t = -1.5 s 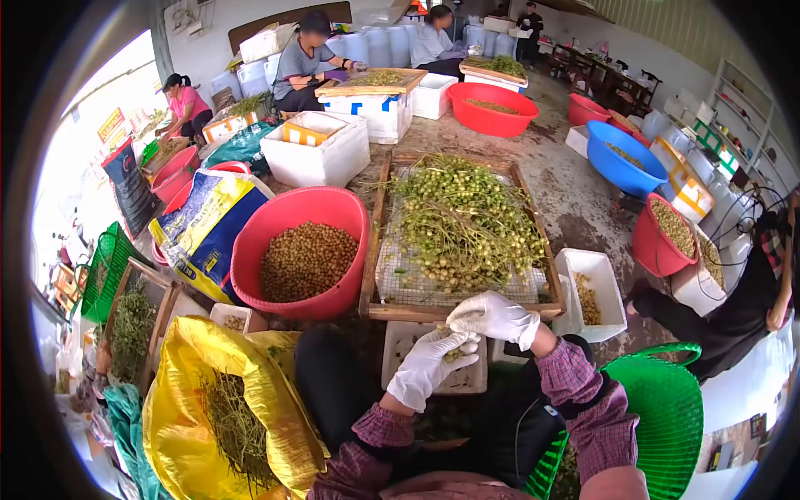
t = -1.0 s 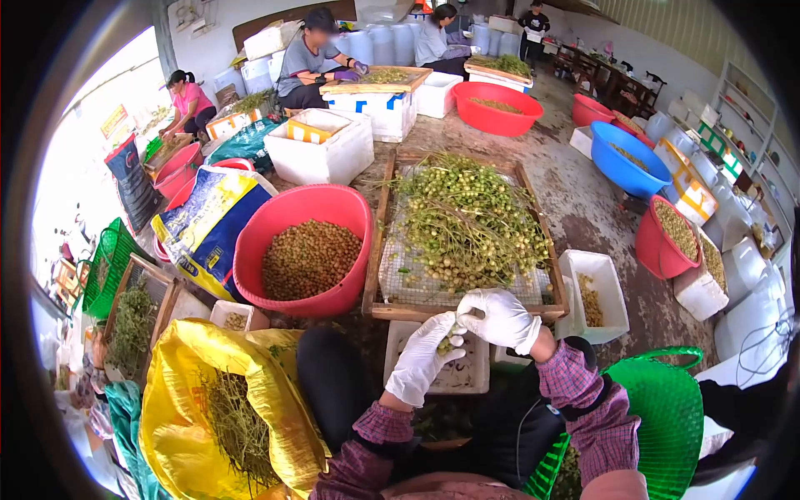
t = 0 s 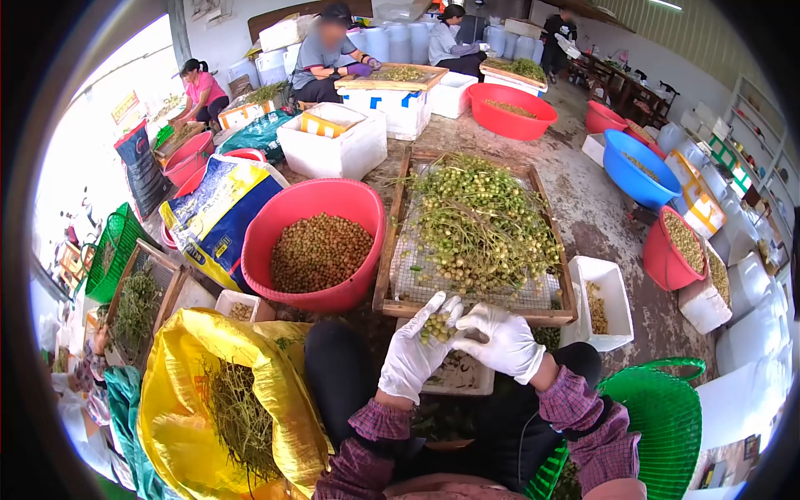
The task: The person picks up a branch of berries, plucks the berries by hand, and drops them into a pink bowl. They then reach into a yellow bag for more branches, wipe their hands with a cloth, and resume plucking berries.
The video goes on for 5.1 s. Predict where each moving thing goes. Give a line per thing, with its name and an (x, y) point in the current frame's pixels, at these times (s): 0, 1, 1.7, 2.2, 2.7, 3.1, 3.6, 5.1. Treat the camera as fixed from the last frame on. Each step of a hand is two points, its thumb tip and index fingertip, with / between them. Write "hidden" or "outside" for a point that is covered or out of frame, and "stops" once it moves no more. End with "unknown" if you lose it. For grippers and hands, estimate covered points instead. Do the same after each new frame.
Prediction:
handful of yellow-green berries: (436, 329) (440, 337) (442, 344) (456, 342) (452, 353) (441, 336) (451, 341) hidden
left hand: (427, 309)/(445, 292) (453, 333)/(457, 319) (419, 311)/(456, 304) (443, 323)/(463, 313) (446, 329)/(461, 321) (415, 312)/(449, 303) (437, 325)/(455, 318) (421, 351)/(416, 351)
right hand: (459, 343)/(463, 326) (470, 329)/(477, 329) (452, 347)/(443, 333) (469, 336)/(462, 328) (474, 327)/(476, 326) (463, 337)/(461, 316) (460, 323)/(459, 321) (588, 318)/(589, 322)

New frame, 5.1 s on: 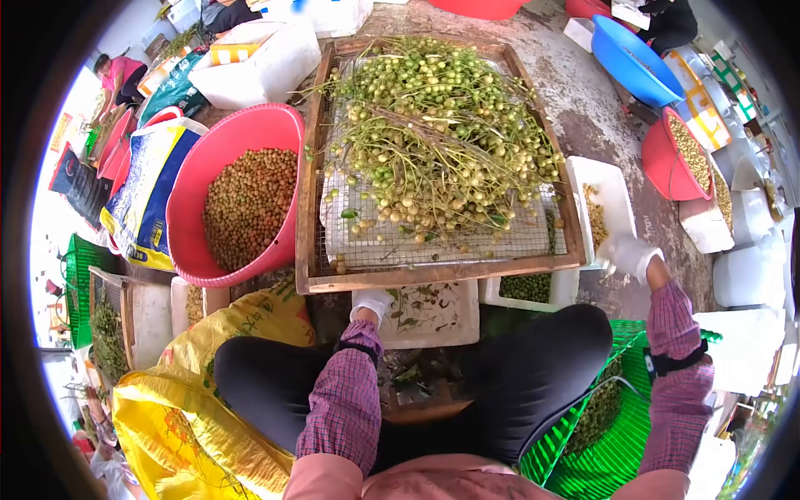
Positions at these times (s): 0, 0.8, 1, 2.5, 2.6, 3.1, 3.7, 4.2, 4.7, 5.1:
handful of yellow-green berries: hidden hidden hidden (385, 368) (316, 346) hidden hidden hidden hidden hidden
bunch of berry branches: (431, 140) (431, 140) (431, 140) hidden hidden (423, 143) (472, 75) (430, 152) (489, 109) (428, 154)
left hand: (388, 296)/(383, 294) (397, 309)/(396, 297) (407, 304)/(403, 294) (374, 342)/(387, 329) (286, 314)/(302, 289) (179, 139)/(165, 152) (480, 97)/(428, 14) (433, 141)/(444, 131) (395, 134)/(395, 123) (394, 141)/(391, 127)
right hand: (598, 259)/(598, 262) (529, 277)/(523, 279) (526, 281)/(523, 284) unknown

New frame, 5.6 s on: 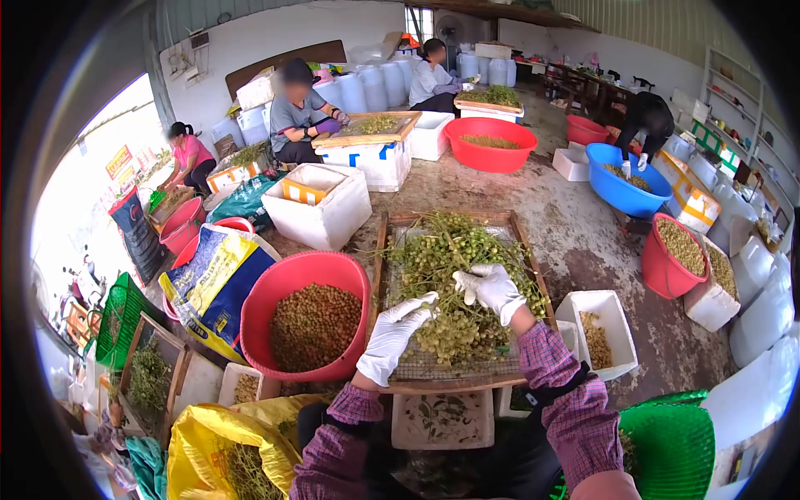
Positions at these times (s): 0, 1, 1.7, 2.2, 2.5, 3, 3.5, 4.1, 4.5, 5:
bunch of berry branches: (460, 297) (479, 279) (458, 289) (462, 284) (491, 262) (416, 313) (505, 284) (448, 283) (478, 282) (490, 296)
left hand: (428, 313)/(433, 298) (454, 322)/(438, 276) (417, 310)/(429, 302) (394, 307)/(407, 296) (354, 287)/(367, 280) (418, 314)/(426, 312) (325, 301)/(290, 282) (444, 307)/(441, 292) (455, 304)/(463, 307) (453, 316)/(467, 318)
right hand: (456, 275)/(460, 285) (469, 254)/(464, 263) (453, 267)/(450, 278) (466, 262)/(458, 270) (484, 264)/(470, 268) (429, 326)/(430, 323) (488, 305)/(485, 303) (440, 294)/(442, 288) (468, 275)/(469, 275) (479, 283)/(483, 286)

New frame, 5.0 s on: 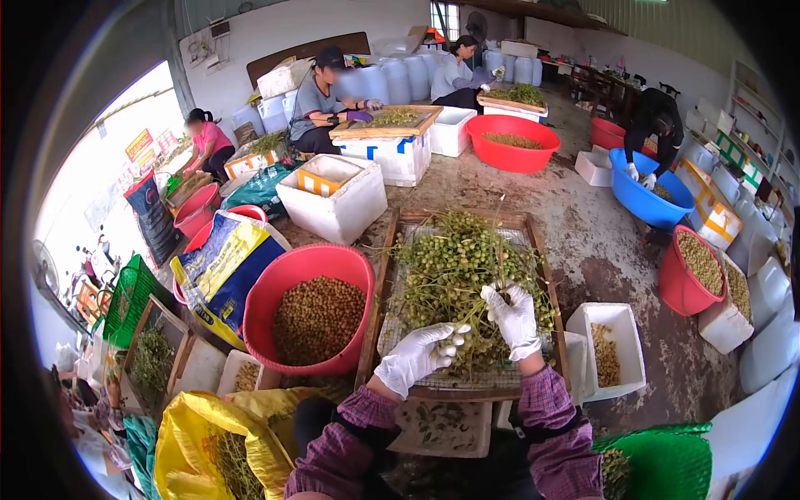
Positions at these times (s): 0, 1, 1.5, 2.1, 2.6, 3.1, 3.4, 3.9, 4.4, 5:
bunch of berry branches: (492, 307) (492, 303) (499, 308) (495, 303) (497, 298) (423, 347) (400, 359) (411, 356) (404, 383) (399, 367)
left hand: (451, 326)/(467, 329) (438, 314)/(455, 322) (455, 340)/(459, 338) (476, 348)/(476, 353) (446, 351)/(465, 349) (401, 346)/(427, 337) (399, 363)/(421, 349) (396, 359)/(407, 355) (368, 354)/(395, 338) (404, 381)/(414, 353)
right hand: (482, 292)/(486, 296) (485, 300)/(484, 304) (496, 295)/(496, 299) (486, 300)/(490, 301) (480, 304)/(506, 278) (425, 358)/(421, 347) (415, 368)/(411, 358) (411, 365)/(412, 358) (416, 396)/(420, 383) (404, 384)/(407, 371)

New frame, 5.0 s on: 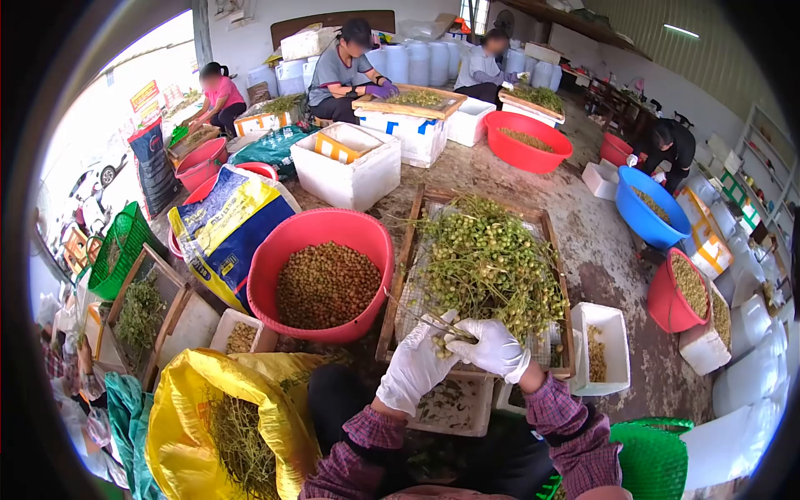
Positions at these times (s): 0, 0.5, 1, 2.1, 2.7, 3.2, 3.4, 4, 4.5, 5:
bunch of berry branches: (448, 331) (461, 324) (476, 320) (441, 339) (446, 342) (439, 351) (454, 340) (549, 307) (536, 277) (541, 252)
left hand: (456, 344)/(463, 318) (446, 335)/(458, 332) (446, 340)/(453, 330) (449, 342)/(453, 335) (427, 325)/(451, 314) (448, 343)/(454, 340) (442, 332)/(449, 328) (401, 274)/(404, 281) (502, 280)/(510, 266) (508, 283)/(503, 254)
right hand: (450, 348)/(451, 336) (459, 336)/(459, 329) (466, 334)/(466, 332) (460, 345)/(463, 336) (457, 360)/(456, 343) (460, 360)/(462, 347) (469, 357)/(473, 347) (536, 304)/(530, 302) (527, 268)/(526, 266) (532, 240)/(524, 234)

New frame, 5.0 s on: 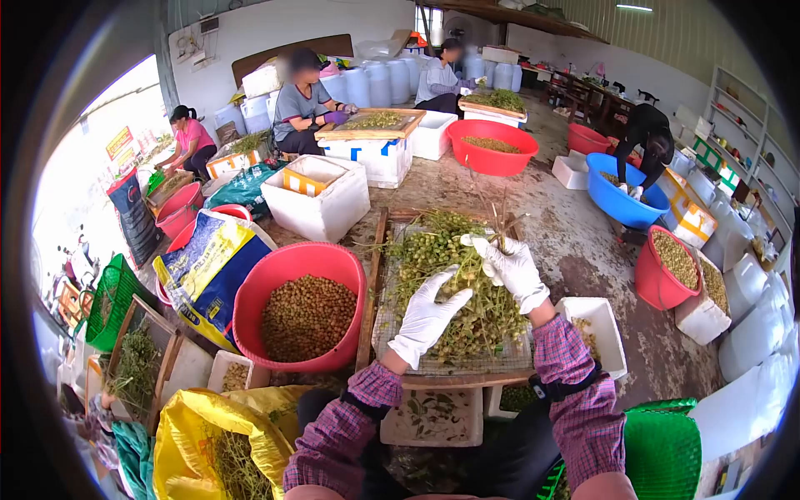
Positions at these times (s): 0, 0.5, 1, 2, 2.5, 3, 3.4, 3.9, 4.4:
bunch of berry branches: (490, 260) (472, 268) (464, 257) (483, 282) (489, 287) (489, 288) (488, 288) (497, 284) (496, 285)
left hand: (463, 295)/(454, 268) (425, 286)/(440, 290) (450, 312)/(437, 282) (463, 321)/(470, 325) (460, 323)/(466, 326) (457, 323)/(465, 325) (440, 323)/(451, 327) (453, 329)/(467, 329) (443, 316)/(462, 321)
right hand: (479, 249)/(471, 245) (460, 259)/(458, 255) (450, 246)/(450, 246) (471, 268)/(472, 270) (477, 274)/(479, 278) (477, 271)/(477, 278) (479, 273)/(479, 278) (488, 260)/(486, 264) (487, 261)/(485, 266)

